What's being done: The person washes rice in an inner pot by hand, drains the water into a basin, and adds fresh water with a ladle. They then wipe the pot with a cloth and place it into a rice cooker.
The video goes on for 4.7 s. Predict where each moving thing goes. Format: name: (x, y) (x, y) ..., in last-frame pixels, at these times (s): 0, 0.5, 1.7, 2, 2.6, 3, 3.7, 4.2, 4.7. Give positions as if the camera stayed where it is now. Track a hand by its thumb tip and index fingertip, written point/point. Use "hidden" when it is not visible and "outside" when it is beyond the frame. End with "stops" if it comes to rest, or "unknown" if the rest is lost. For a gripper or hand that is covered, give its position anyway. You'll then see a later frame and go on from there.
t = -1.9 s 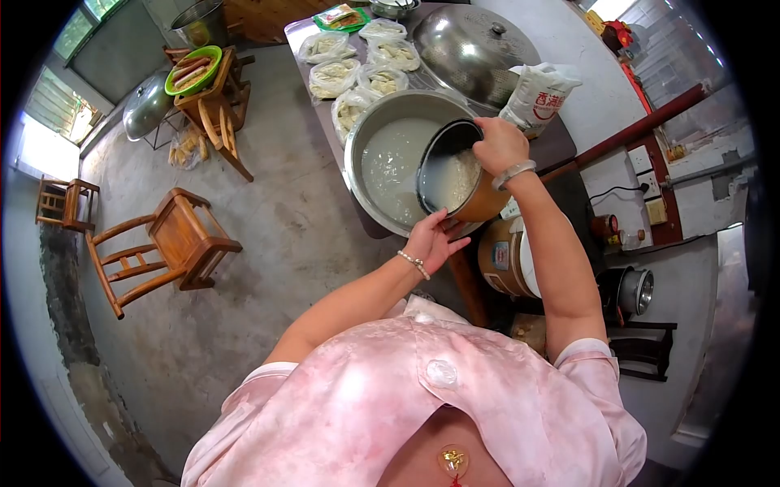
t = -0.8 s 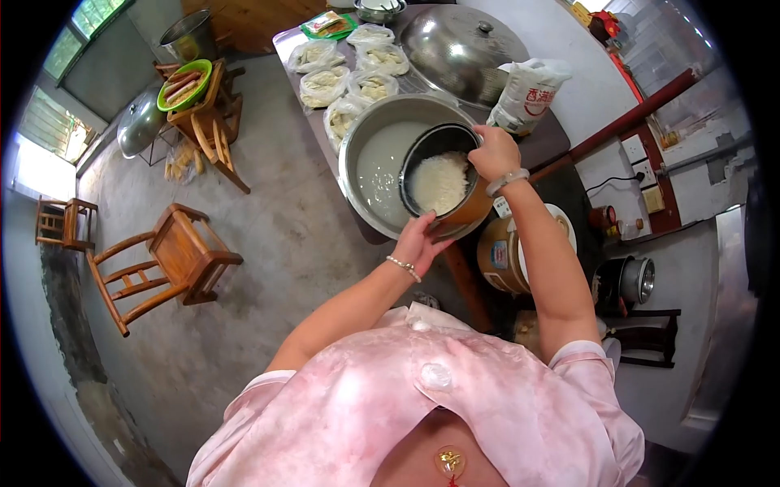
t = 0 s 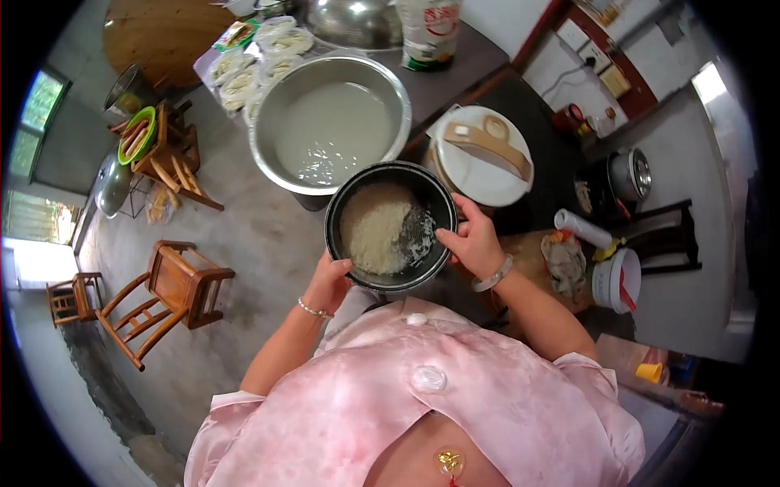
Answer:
black rice cooker inner pot: (391, 226) (534, 298) (550, 303) (550, 303) (560, 311) (572, 311) (596, 305) (597, 307) (601, 315)
left hand: (351, 260)/(355, 233) (500, 311)/(499, 286) (520, 315)/(511, 297) (507, 309)/(504, 290) (495, 304)/(491, 298) (517, 311)/(515, 306) (550, 323)/(542, 317) stops
right hand: (442, 233)/(447, 200) (545, 296)/(547, 279) (557, 289)/(565, 278) (558, 289)/(563, 285) (559, 289)/(561, 279) (561, 284)/(560, 281) (624, 299)/(626, 298) (623, 297)/(623, 299) (635, 308)/(636, 309)

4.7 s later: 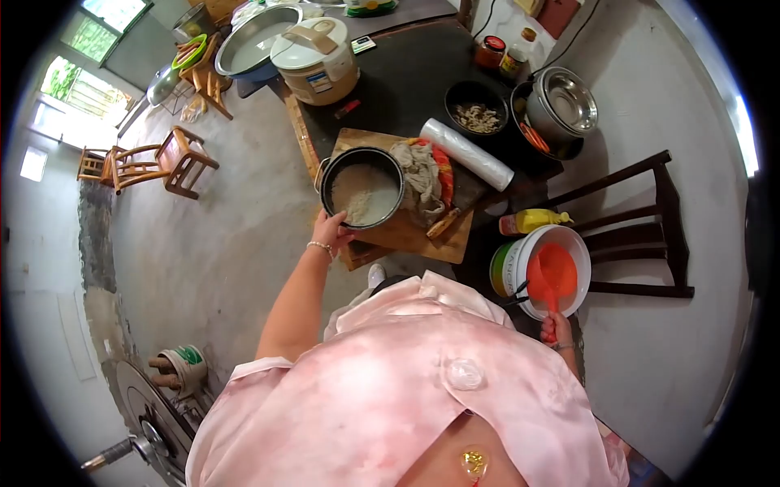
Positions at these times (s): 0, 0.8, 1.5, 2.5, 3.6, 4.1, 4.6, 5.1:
black rice cooker inner pot: (362, 189) (351, 191) (341, 195) (342, 190) (352, 205) (349, 204) (340, 199) (339, 200)
orange plastic ladle: (551, 278) (475, 177) (361, 153) (454, 173) (548, 283) (557, 240) (376, 163) (337, 160)
left hand: (345, 214)/(342, 209) (341, 213)/(339, 206) (316, 235)/(317, 231) (339, 215)/(344, 214) (344, 230)/(343, 220) (341, 231)/(339, 219) (340, 224)/(337, 213) (341, 228)/(333, 212)
right hand: (551, 311)/(553, 314) (515, 269)/(507, 239) (424, 210)/(421, 179) (505, 249)/(498, 232) (553, 305)/(554, 310) (559, 310)/(560, 299) (459, 241)/(454, 205) (426, 223)/(423, 190)

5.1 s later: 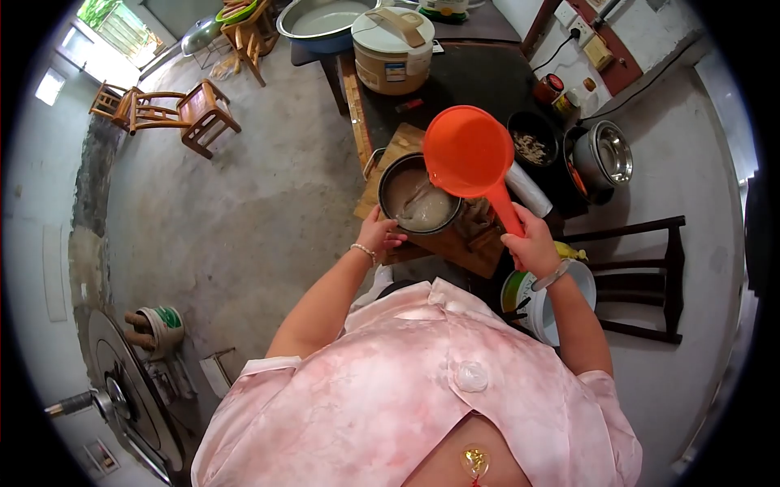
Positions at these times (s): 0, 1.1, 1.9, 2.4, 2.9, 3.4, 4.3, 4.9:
black rice cooker inner pot: (419, 195) (431, 194) (425, 187) (419, 184) (421, 181) (429, 198) (431, 206) (419, 195)
orange plastic ladle: (472, 159) (562, 315) (562, 288) stops
grey wiping cloth: (477, 214) (477, 214) (477, 214) (476, 167) (477, 168) (488, 185) (385, 149) (443, 134)
left hand: (396, 222)/(385, 204) (402, 221)/(399, 210) (390, 210)/(389, 193) (393, 210)/(388, 194) (398, 208)/(397, 197) (404, 226)/(401, 208) (403, 228)/(405, 213) (392, 219)/(394, 205)
right hand: (506, 236)/(505, 205) (561, 336)/(560, 338) (547, 273)/(549, 258) (481, 197)/(488, 197) (477, 216)/(477, 205) (470, 204)/(474, 197) (395, 187)/(390, 187) (455, 159)/(444, 167)

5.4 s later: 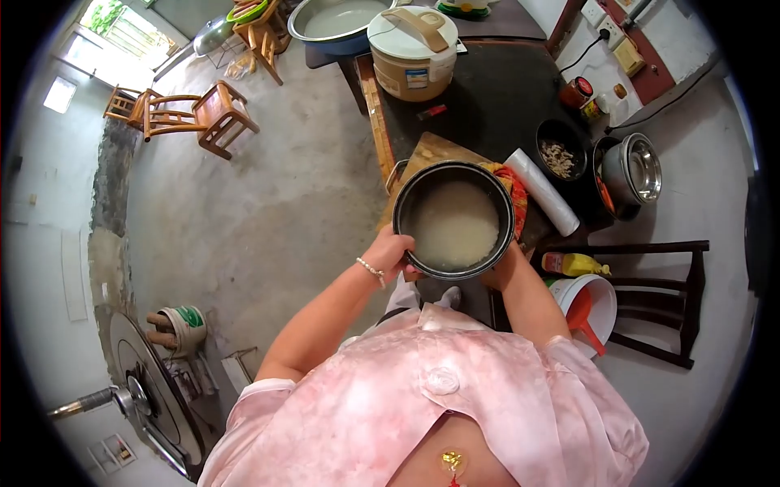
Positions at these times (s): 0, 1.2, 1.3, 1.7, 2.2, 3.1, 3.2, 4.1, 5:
black rice cooker inner pot: (453, 220) (438, 195) (439, 195) (437, 195) (440, 190) (440, 190) (440, 190) (431, 199) (446, 203)
grey wiping cloth: hidden (477, 237) (489, 221) (486, 202) (435, 241) (389, 243) (382, 241) (352, 203) (391, 263)
left hand: (414, 246)/(419, 235) (415, 220)/(414, 210) (414, 221)/(414, 209) (418, 220)/(416, 205) (424, 215)/(418, 202) (376, 231)/(391, 230) (369, 229)/(385, 226) (373, 192)/(389, 184) (412, 220)/(429, 221)
right hand: (484, 198)/(465, 200) (483, 206)/(480, 201) (488, 196)/(486, 186) (479, 203)/(482, 194) (434, 246)/(436, 235) (474, 223)/(479, 219) (473, 210)/(476, 206) (454, 226)/(453, 227) (469, 228)/(468, 224)

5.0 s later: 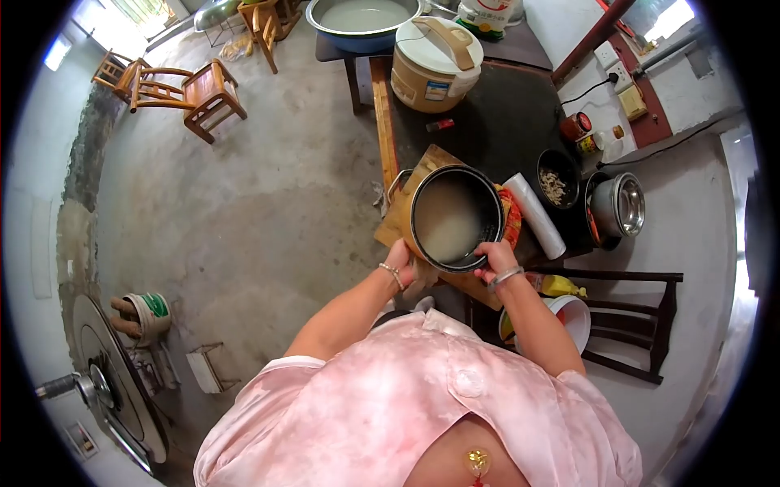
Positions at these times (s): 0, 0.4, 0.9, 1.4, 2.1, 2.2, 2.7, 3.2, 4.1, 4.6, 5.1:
black rice cooker inner pot: (455, 219) (461, 235) (474, 222) (496, 217) (492, 242) (477, 241) (394, 233) (315, 238) (254, 178) (249, 149) (256, 130)
grey wiping cloth: (419, 278) (406, 227) (443, 263) (442, 232) (457, 199) (457, 199) (457, 199) (412, 200) (382, 196) (356, 108) (342, 55)
left hand: (417, 232)/(434, 235) (384, 207)/(407, 207) (435, 220)/(451, 222) (427, 206)/(440, 210) (417, 222)/(410, 216) (432, 232)/(416, 218) (361, 259)/(364, 243) (286, 264)/(289, 250) (226, 202)/(232, 191) (223, 169)/(228, 161) (231, 148)/(235, 141)
right hand: (478, 247)/(476, 242) (486, 263)/(483, 257) (497, 254)/(494, 250) (517, 249)/(513, 242) (510, 272)/(512, 265) (495, 271)/(495, 263) (454, 234)/(450, 226) (413, 227)/(418, 199) (428, 219)/(421, 207) (383, 150)/(386, 127) (365, 75)/(362, 66)

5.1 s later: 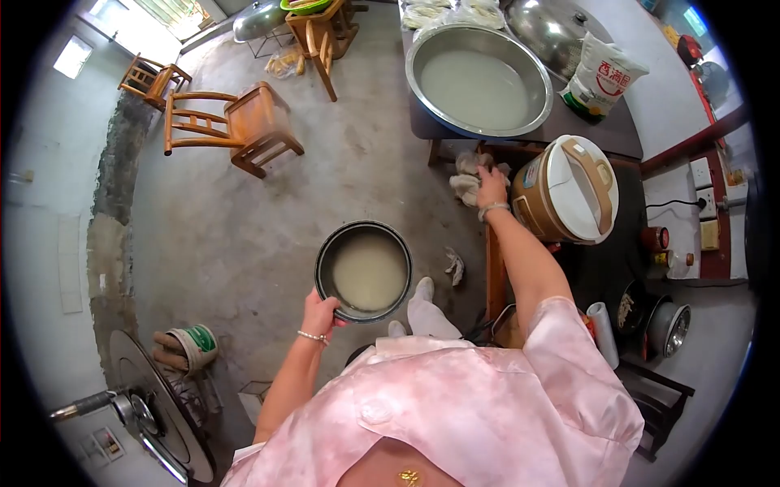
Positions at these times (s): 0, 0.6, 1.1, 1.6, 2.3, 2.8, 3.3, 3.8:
black rice cooker inner pot: (364, 272) (385, 232) (412, 204) (406, 198) (449, 200) (450, 199) (462, 194) (526, 171)
grey wiping cloth: (474, 178) (481, 274) (516, 288) (485, 197) (538, 319) stops
white rice cooker lid with tan handle: (583, 187) (583, 187) (583, 187) (583, 187) (583, 187) (582, 187) (603, 177) (640, 250)
left hand: (337, 302)/(339, 286) (352, 260)/(356, 246) (367, 213)/(378, 203) (365, 204)/(375, 196) (407, 201)/(416, 193) (408, 204)/(418, 193) (421, 198)/(428, 189) (481, 165)/(492, 156)
right hand: (483, 184)/(479, 168) (494, 278)/(493, 278) (520, 304)/(519, 293) (484, 220)/(479, 211) (598, 243)/(598, 232) (582, 148)/(587, 167) (629, 142)/(620, 164) (672, 256)/(667, 232)

